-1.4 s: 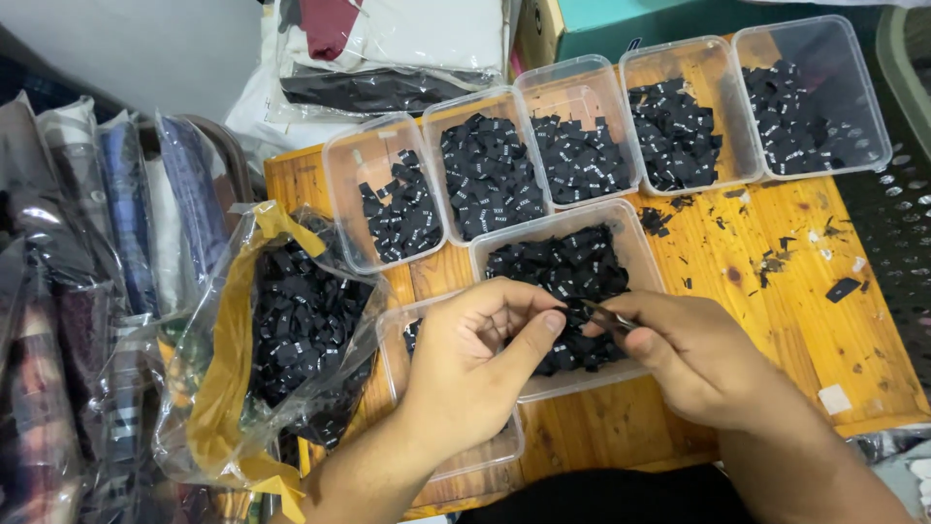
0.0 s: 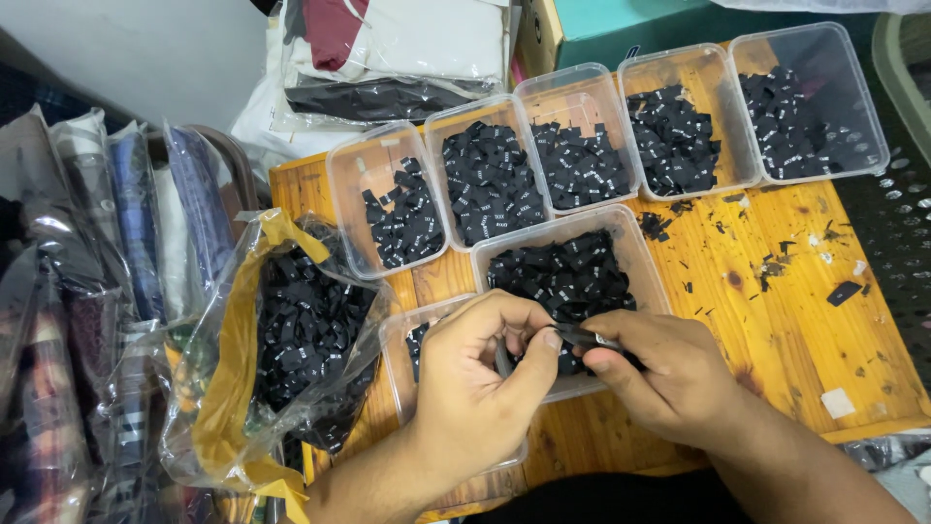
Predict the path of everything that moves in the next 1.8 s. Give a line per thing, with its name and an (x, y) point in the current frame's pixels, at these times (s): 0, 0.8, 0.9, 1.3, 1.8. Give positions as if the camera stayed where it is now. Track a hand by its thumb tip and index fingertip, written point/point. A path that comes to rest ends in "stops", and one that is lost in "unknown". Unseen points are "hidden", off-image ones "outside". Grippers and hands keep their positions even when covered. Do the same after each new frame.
small dark thread snips: (594, 339) (630, 335) (632, 326) (635, 331) (630, 321)
black fabric size label strip: (554, 332) (559, 319) (559, 319) (576, 328) (582, 341)
left hand: (549, 332)/(547, 343) (555, 327)/(550, 305) (560, 334)/(555, 308) (569, 334)/(559, 322) (578, 345)/(576, 334)
right hand: (594, 359)/(579, 343) (584, 356)/(583, 335) (587, 348)/(585, 311) (588, 346)/(592, 350) (595, 346)/(593, 334)

